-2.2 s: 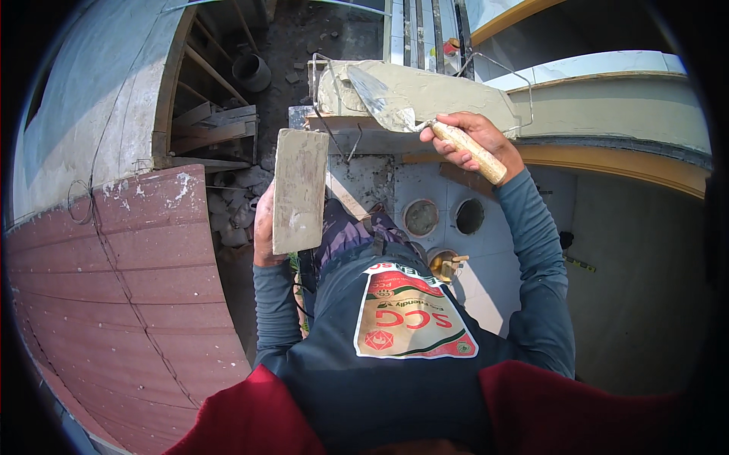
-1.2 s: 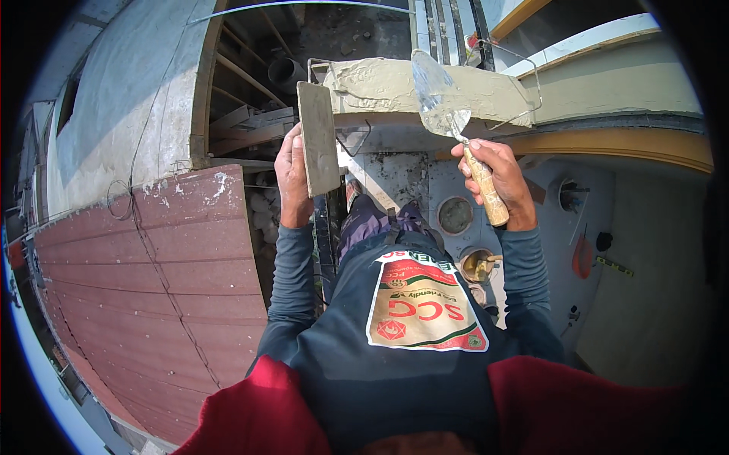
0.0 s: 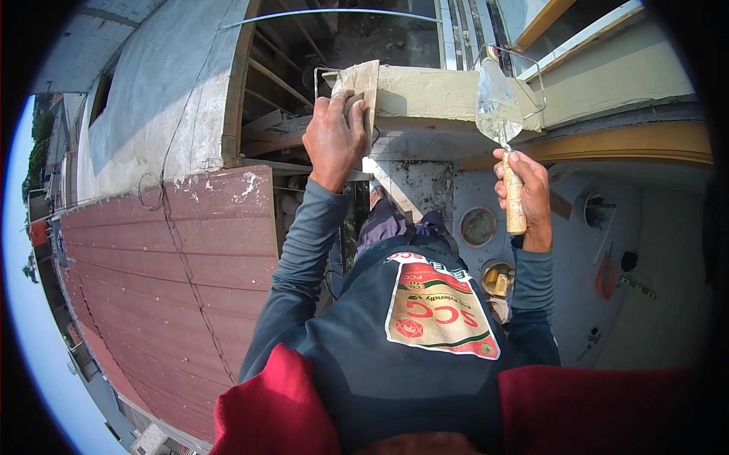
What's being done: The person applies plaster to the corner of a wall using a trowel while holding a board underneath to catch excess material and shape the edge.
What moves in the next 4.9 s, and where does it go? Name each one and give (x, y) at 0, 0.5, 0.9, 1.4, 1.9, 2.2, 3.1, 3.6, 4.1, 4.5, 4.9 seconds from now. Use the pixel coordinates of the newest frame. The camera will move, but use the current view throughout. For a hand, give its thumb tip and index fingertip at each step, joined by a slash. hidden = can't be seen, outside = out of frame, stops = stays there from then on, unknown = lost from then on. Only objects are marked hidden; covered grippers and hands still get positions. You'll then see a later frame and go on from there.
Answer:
pointed steel trowel with wooden handle: (505, 144) (509, 153) (510, 154) (517, 161) (529, 155) (510, 168) (449, 149) (487, 144) (472, 147) (575, 208) (544, 186)
rectangular wooden plastering float: (358, 100) (362, 89) (365, 92) (443, 89) (417, 88) (449, 94) (353, 123) (332, 133) (354, 133) (502, 136) (441, 117)
bent metal rod clamp: (531, 64) (531, 64) (531, 64) (531, 64) (531, 64) (531, 64) (531, 64) (531, 64) (531, 64) (522, 68) (466, 47)
left hand: (362, 104)/(349, 93) (368, 88)/(352, 79) (373, 92)/(357, 81) (445, 92)/(429, 81) (402, 88)/(419, 80) (436, 96)/(448, 87) (337, 131)/(348, 115) (317, 149)/(327, 126) (343, 150)/(350, 119) (492, 129)/(498, 91) (426, 119)/(439, 98)
right hand: (511, 154)/(496, 154) (524, 166)/(503, 163) (526, 167)/(505, 164) (534, 178)/(511, 172) (528, 183)/(516, 172) (506, 212)/(517, 195) (466, 156)/(446, 161) (499, 146)/(482, 150) (496, 169)/(471, 168) (583, 247)/(565, 228) (556, 212)/(538, 204)

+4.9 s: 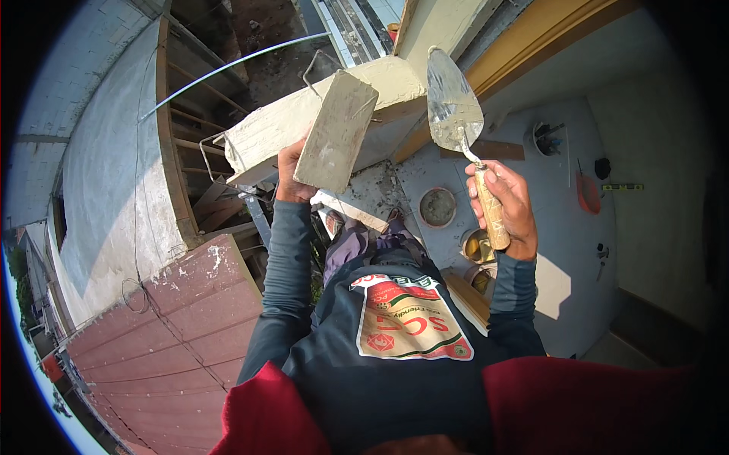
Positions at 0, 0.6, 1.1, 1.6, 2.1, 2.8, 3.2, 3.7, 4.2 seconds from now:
pointed steel trowel with wooden handle: (466, 149) (444, 167) (437, 120) (436, 130) (417, 130) (449, 117) (400, 138) (473, 110) (390, 125)
rectangular wooden plastering float: (337, 131) (296, 203) (313, 200) (316, 196) (312, 199) (306, 203) (311, 201) (407, 147) (355, 205)
bent metal rod clamp: (322, 55) (308, 87) (308, 87) (308, 87) (308, 87) (308, 87) (308, 87) (359, 83) (390, 31)
left hand: (321, 141)/(331, 113) (274, 218)/(287, 167) (288, 212)/(305, 166) (290, 210)/(311, 160) unknown
right hand: (488, 169)/(469, 170) (461, 162)/(452, 177) (448, 122)/(440, 134) (455, 129)/(439, 143) (440, 122)/(425, 139) (464, 113)/(449, 127) (426, 128)/(413, 145) (527, 120)/(493, 135) (410, 117)/(393, 136)

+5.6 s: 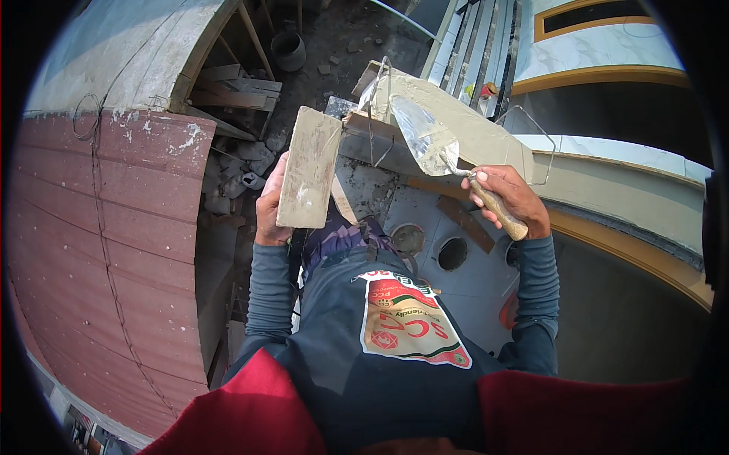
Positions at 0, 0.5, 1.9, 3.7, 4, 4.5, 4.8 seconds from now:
pointed steel trowel with wooden handle: (454, 169) (444, 153) (516, 128) (480, 152) (450, 150) (490, 166) (476, 173)
left hand: (291, 184)/(302, 146) (288, 179)/(304, 143) (275, 183)/(295, 147) (272, 188)/(293, 148) (274, 187)/(294, 147) (273, 189)/(289, 150) (274, 182)/(287, 144)
right hand: (476, 173)/(466, 189) (468, 161)/(459, 177) (531, 153)/(518, 125) (498, 167)/(495, 181) (472, 159)/(465, 174) (506, 178)/(495, 189) (495, 188)/(481, 196)

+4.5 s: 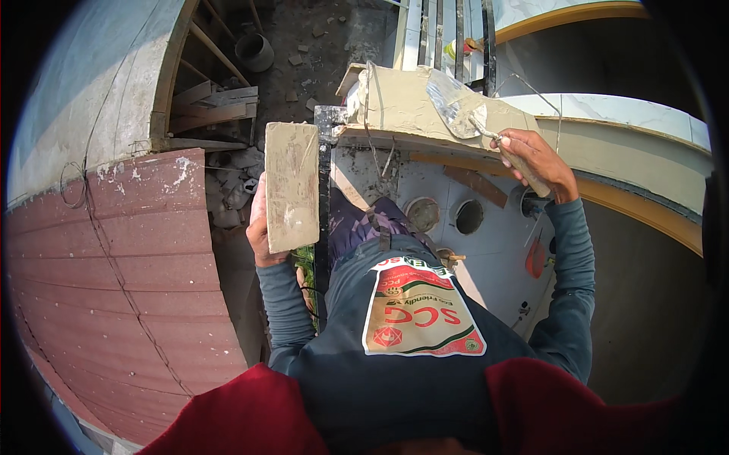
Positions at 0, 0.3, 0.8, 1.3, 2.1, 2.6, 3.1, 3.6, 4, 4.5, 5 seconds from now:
pointed steel trowel with wooden handle: (484, 131) (471, 143) (500, 168) (465, 157) (467, 213) (478, 181) (432, 157) (408, 144) (383, 138) (376, 140) (419, 145)
rectangular wooden plastering float: (292, 187) (292, 181) (285, 185) (271, 182) (386, 107) (323, 121) (308, 149) (295, 175) (297, 178) (295, 181) (363, 128)
left hand: (272, 211)/(277, 166) (271, 204)/(273, 159) (262, 209)/(266, 165) (244, 209)/(254, 177) (355, 106)/(389, 93) (287, 134)/(327, 110) (286, 165)/(308, 136) (278, 195)/(296, 166) (281, 196)/(297, 167) (276, 205)/(291, 173) (338, 133)/(364, 105)
right hand: (503, 141)/(494, 154) (494, 156)/(481, 165) (513, 179)/(499, 186) (474, 169)/(464, 180) (497, 220)/(472, 229) (466, 208)/(463, 204) (416, 174)/(416, 170) (396, 165)/(394, 159) (370, 161)/(371, 152) (371, 170)/(369, 162) (416, 184)/(429, 170)

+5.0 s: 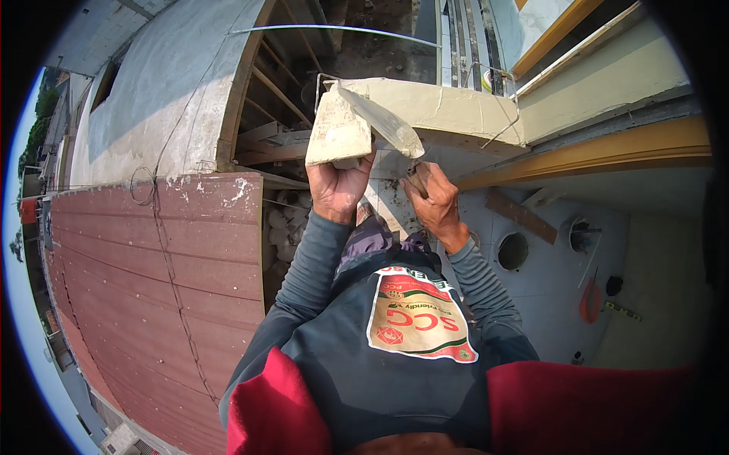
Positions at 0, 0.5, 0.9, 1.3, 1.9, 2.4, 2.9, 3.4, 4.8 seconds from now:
pointed steel trowel with wooden handle: (404, 146) (451, 149) (412, 92) (411, 107) (443, 108) (424, 113) (438, 132) (484, 144) (409, 180)
rectangular wooden plastering float: (338, 129) (341, 126) (319, 166) (302, 180) (303, 181) (305, 180) (300, 179) (296, 181) (361, 143)
left hand: (316, 133)/(338, 111) (328, 138)/(343, 117) (305, 184)/(309, 154) (289, 197)/(293, 171) (288, 197)/(296, 173) (296, 196)/(294, 173) (289, 194)/(293, 172) (282, 201)/(291, 178) (327, 156)/(355, 136)
right hand: (407, 184)/(417, 169) (480, 181)/(480, 159) (431, 130)/(434, 113) (429, 110)/(444, 122) (460, 100)/(469, 119) (440, 107)/(454, 123) (454, 130)/(463, 149) (492, 147)/(495, 166) (454, 184)/(439, 208)

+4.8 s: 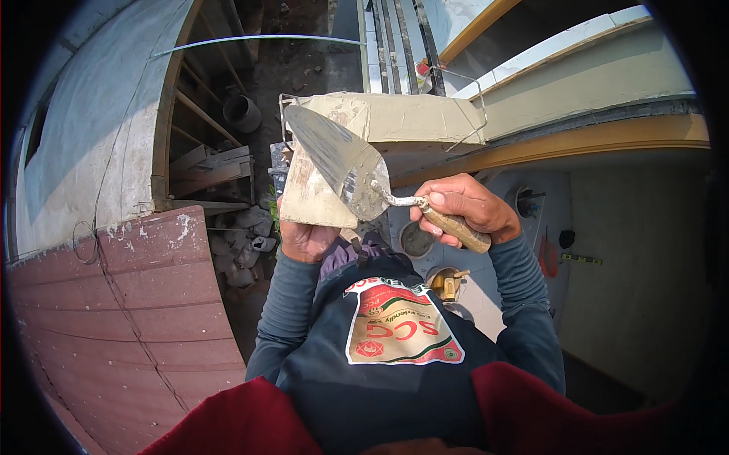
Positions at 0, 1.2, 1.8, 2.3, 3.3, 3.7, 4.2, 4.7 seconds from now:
pointed steel trowel with wooden handle: (385, 196) (479, 189) (447, 182) (487, 190) (474, 157) (475, 156) (481, 164) (433, 163)
rectangular wooden plastering float: (322, 163) (276, 178) (284, 179) (287, 181) (288, 188) (292, 189) (292, 190) (298, 188)
left hand: (289, 182)/(315, 156) (247, 199)/(269, 170) (251, 200)/(273, 174) (253, 204)/(273, 180) (259, 212)/(273, 189) (274, 213)/(284, 188) (264, 217)/(280, 192) (294, 220)/(287, 191)
right hand: (434, 194)/(419, 219) (497, 190)/(482, 203) (470, 179)/(457, 196) (503, 189)/(494, 204) (487, 153)/(476, 166) (487, 152)/(477, 168) (491, 161)/(480, 175) (449, 159)/(440, 178)

